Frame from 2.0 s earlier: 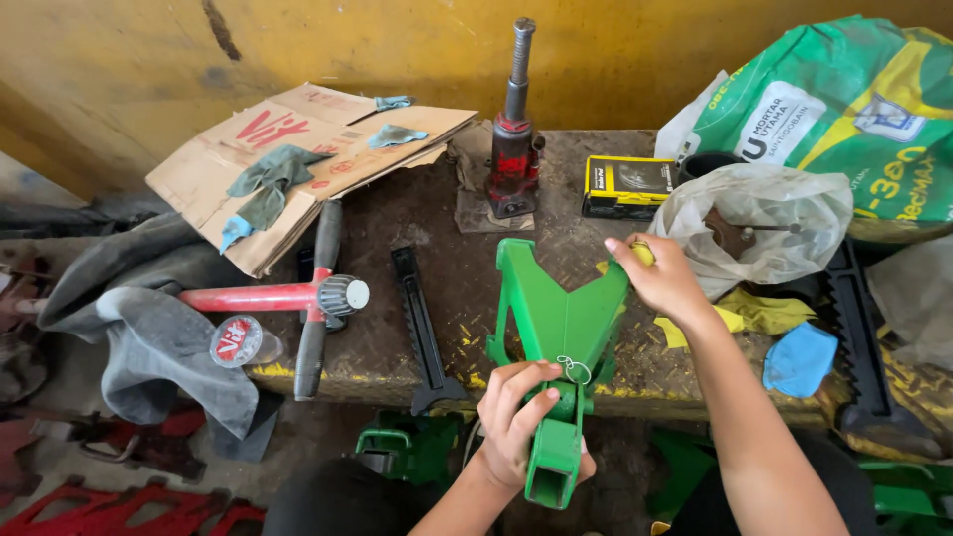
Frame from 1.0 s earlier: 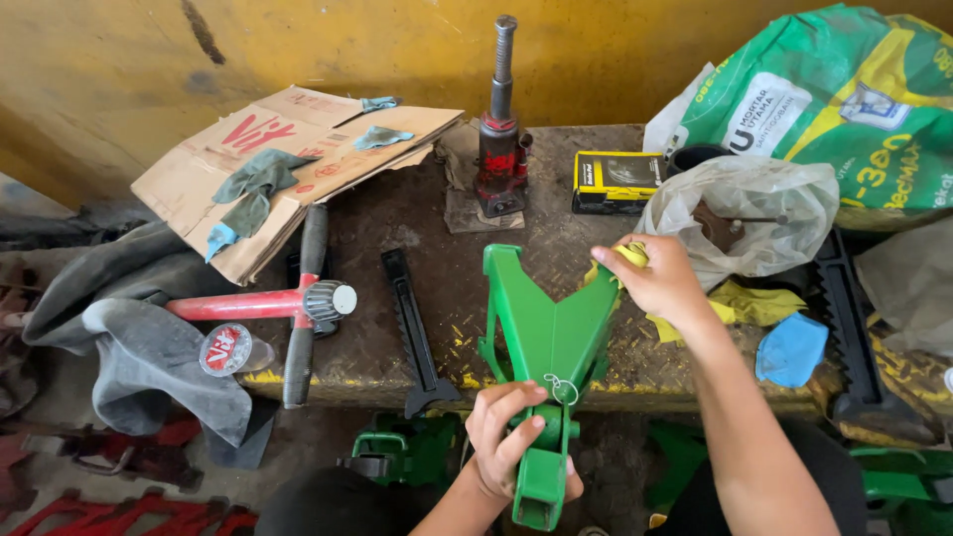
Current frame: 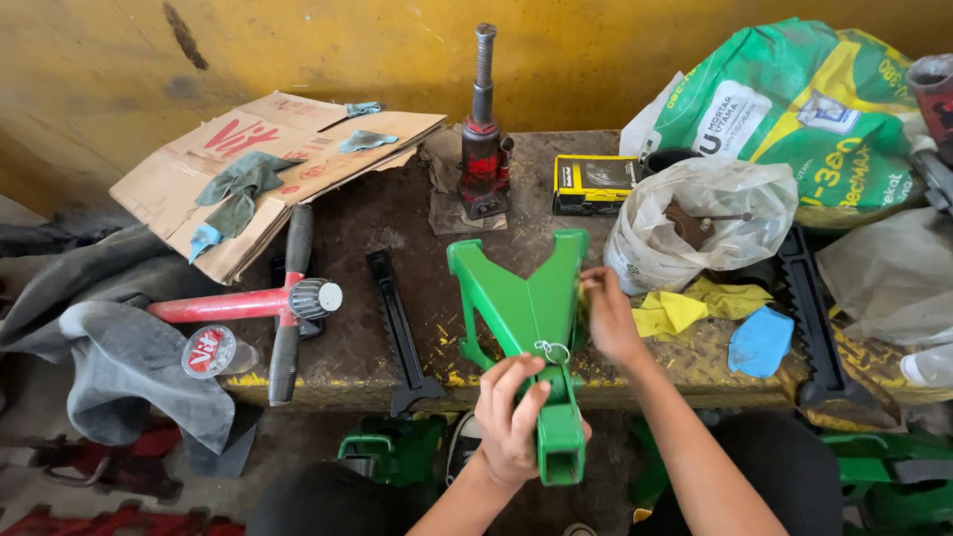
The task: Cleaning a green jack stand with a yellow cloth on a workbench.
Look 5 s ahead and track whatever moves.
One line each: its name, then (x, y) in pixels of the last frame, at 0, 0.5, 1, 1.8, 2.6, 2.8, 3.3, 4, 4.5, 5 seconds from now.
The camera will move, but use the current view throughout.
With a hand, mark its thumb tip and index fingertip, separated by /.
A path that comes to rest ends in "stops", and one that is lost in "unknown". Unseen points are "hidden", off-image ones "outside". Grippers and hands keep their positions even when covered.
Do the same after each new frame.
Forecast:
green jack stand: (533, 325) (532, 311) (529, 310) (516, 309) (511, 289) stops
yellow cloth bunched with blue rag: (584, 298) (592, 341) (604, 305) (591, 309) (436, 348) (438, 350) (429, 344) (440, 348) (447, 352) (500, 409)
left hand: (580, 410)/(544, 382) (576, 388)/(537, 346) (584, 394)/(537, 349) (572, 388)/(540, 337) (574, 371)/(539, 301) (561, 368)/(539, 299) (561, 367)/(539, 299) (577, 373)/(537, 299) stops
right hand: (593, 283)/(585, 280) (585, 340)/(574, 322) (619, 316)/(611, 279) (583, 345)/(594, 328) (459, 358)/(455, 341) (462, 348)/(466, 349) (452, 332)/(450, 331) (449, 341)/(449, 309) (462, 369)/(459, 364) (466, 356)/(468, 360)

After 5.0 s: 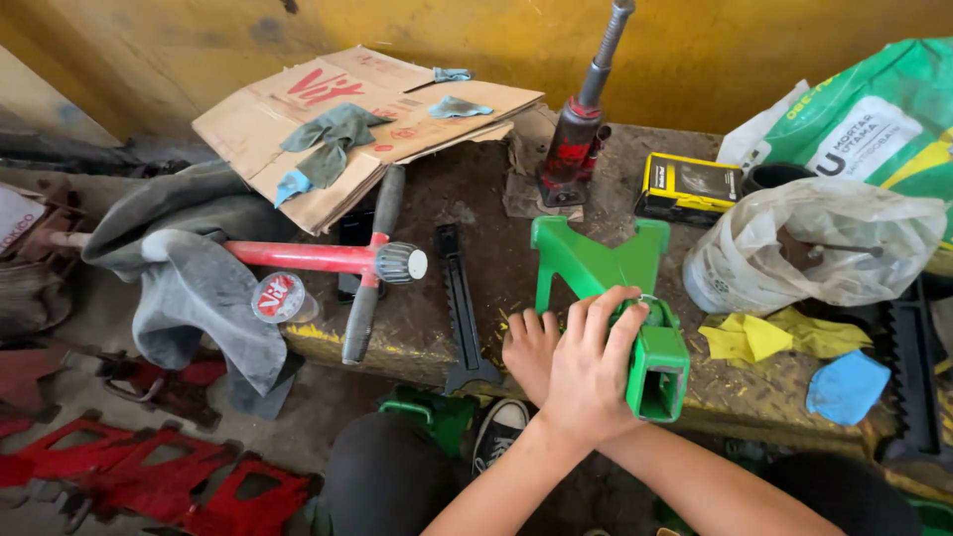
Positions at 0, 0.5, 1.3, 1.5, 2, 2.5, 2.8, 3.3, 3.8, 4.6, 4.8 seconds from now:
green jack stand: (615, 283) (618, 287) (615, 340) (623, 318) (619, 324) (587, 375) (597, 391) (596, 406) (694, 390) (729, 351) (738, 323)
yellow cloth bunched with blue rag: (554, 406) (615, 491) (614, 338) (646, 280) (655, 365) hidden hidden hidden (706, 348) (738, 267) (743, 239)
left hand: (657, 383)/(642, 303) (655, 389)/(646, 313) (651, 427)/(637, 391) (672, 432)/(638, 380) (650, 421)/(636, 385) (646, 457)/(618, 380) (636, 457)/(609, 376) (651, 484)/(595, 399) (723, 515)/(676, 408) (796, 526)/(699, 383) (786, 469)/(718, 337)
right hand: (523, 345)/(525, 350) (611, 501)/(593, 472) (622, 341)/(597, 325) (663, 275)/(636, 259) (662, 378)/(629, 368) (622, 365)/(604, 384) (604, 377)/(600, 387) (588, 395)/(589, 413) (719, 328)/(709, 336) (724, 252)/(705, 276) (733, 219)/(703, 241)

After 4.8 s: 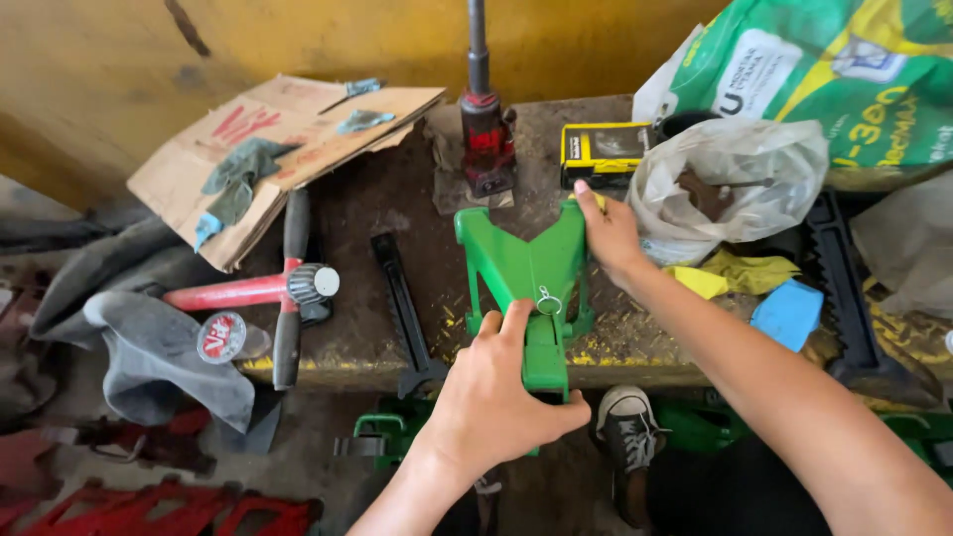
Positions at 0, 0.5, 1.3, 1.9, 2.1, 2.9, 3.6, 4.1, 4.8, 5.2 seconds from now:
green jack stand: (532, 283) (534, 310) (536, 357) (536, 349) (541, 354) (536, 356) (539, 358) (538, 354) stops
yellow cloth bunched with blue rag: (599, 203) (577, 198) (542, 301) (552, 308) (524, 353) (553, 289) (464, 312) (505, 239) (586, 237) (585, 231)
left hand: (579, 400)/(524, 298) (604, 444)/(545, 351) (595, 482)/(537, 374) (596, 483)/(541, 391) (597, 483)/(540, 389) (585, 494)/(537, 377) (589, 498)/(536, 381) (586, 497)/(533, 380) stops
right hand: (582, 187)/(570, 212) (567, 195)/(565, 206) (524, 316)/(525, 313) (544, 270)/(533, 281) (537, 382)/(504, 346) (533, 342)/(499, 320) (474, 338)/(472, 318) (517, 252)/(491, 232) (558, 223)/(576, 245) (596, 211)/(591, 231)

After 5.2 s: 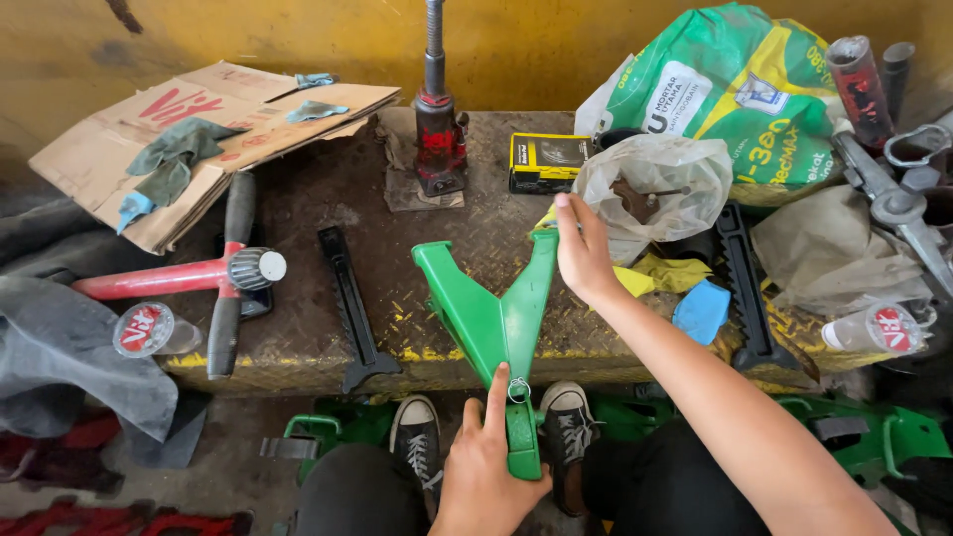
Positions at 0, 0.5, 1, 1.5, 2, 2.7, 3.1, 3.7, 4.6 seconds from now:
green jack stand: (503, 332) (499, 326) (500, 287) (487, 243) (520, 223) (497, 399) (494, 353) (504, 318) (497, 312)
yellow cloth bunched with blue rag: (548, 219) (546, 253) (545, 285) (528, 234) (538, 274) (565, 380) (554, 338) (557, 309) (553, 309)
left hand: (541, 470)/(497, 354) (544, 467)/(486, 350) (552, 420)/(481, 301) (562, 290)/(456, 231) (572, 353)/(492, 293) (487, 347)/(481, 312) (488, 338)/(493, 308) (469, 314)/(472, 287) (319, 255)/(402, 221)
right hand: (560, 199)/(553, 220) (572, 213)/(549, 229) (543, 232)/(508, 279) (537, 191)/(506, 202) (627, 143)/(554, 165) (607, 336)/(571, 380) (585, 257)/(559, 330) (568, 245)/(565, 294) (557, 242)/(559, 290)

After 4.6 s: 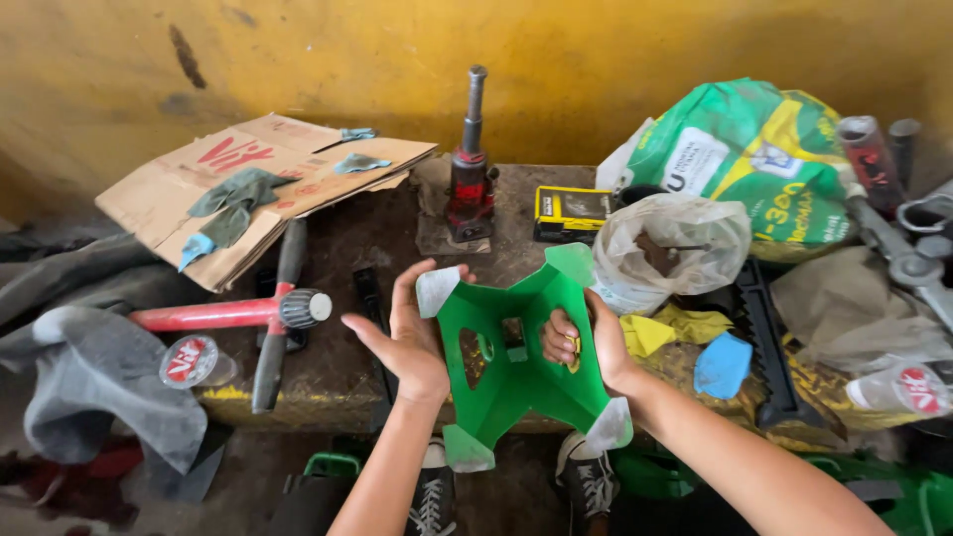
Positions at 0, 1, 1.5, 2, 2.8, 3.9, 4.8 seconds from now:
green jack stand: (521, 353) (542, 370) stops
yellow cloth bunched with blue rag: (573, 351) (515, 379) (509, 386) (504, 393) (503, 406) (514, 374) (517, 336)
left hand: (366, 295)/(439, 266) (490, 275)/(485, 285) (500, 283)/(491, 291) (488, 286)/(483, 294) (491, 291)/(484, 298) (496, 290)/(488, 296) (496, 289)/(490, 292)
right hand: (577, 288)/(579, 333) (534, 390)/(532, 385) (527, 413)/(511, 394) (527, 399)/(529, 394) (518, 415)/(524, 404) (530, 371)/(532, 375) (545, 345)/(542, 341)

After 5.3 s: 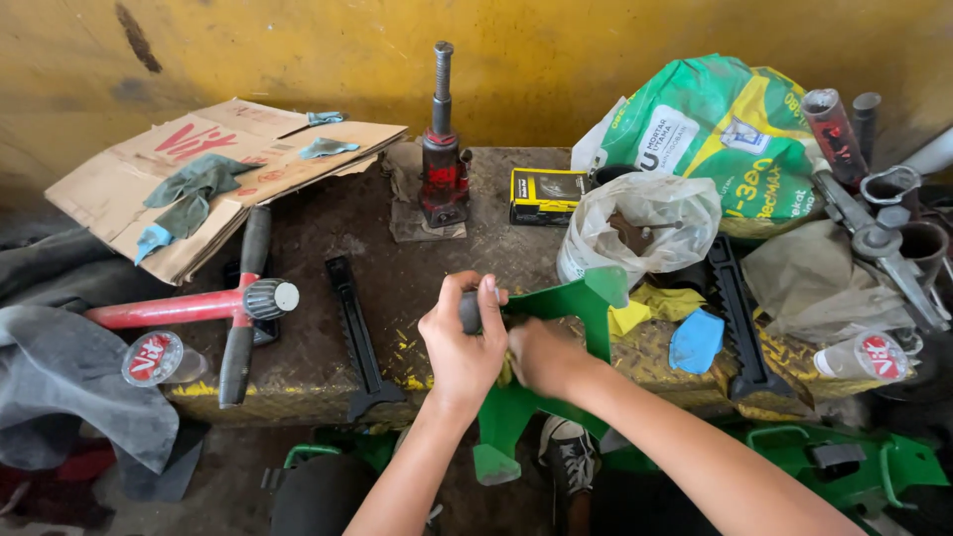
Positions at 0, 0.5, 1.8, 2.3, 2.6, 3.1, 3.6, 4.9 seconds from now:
yellow cloth bunched with blue rag: (506, 369) (506, 381) (501, 367) (503, 390) (505, 368) (529, 405) (537, 413) (585, 429)
right hand: (516, 352)/(514, 354) (520, 370)/(509, 362) (503, 358)/(493, 355) (506, 377)/(514, 376) (509, 388)/(514, 385) (520, 369)/(531, 376) (510, 369)/(517, 369) (545, 382)/(547, 382)

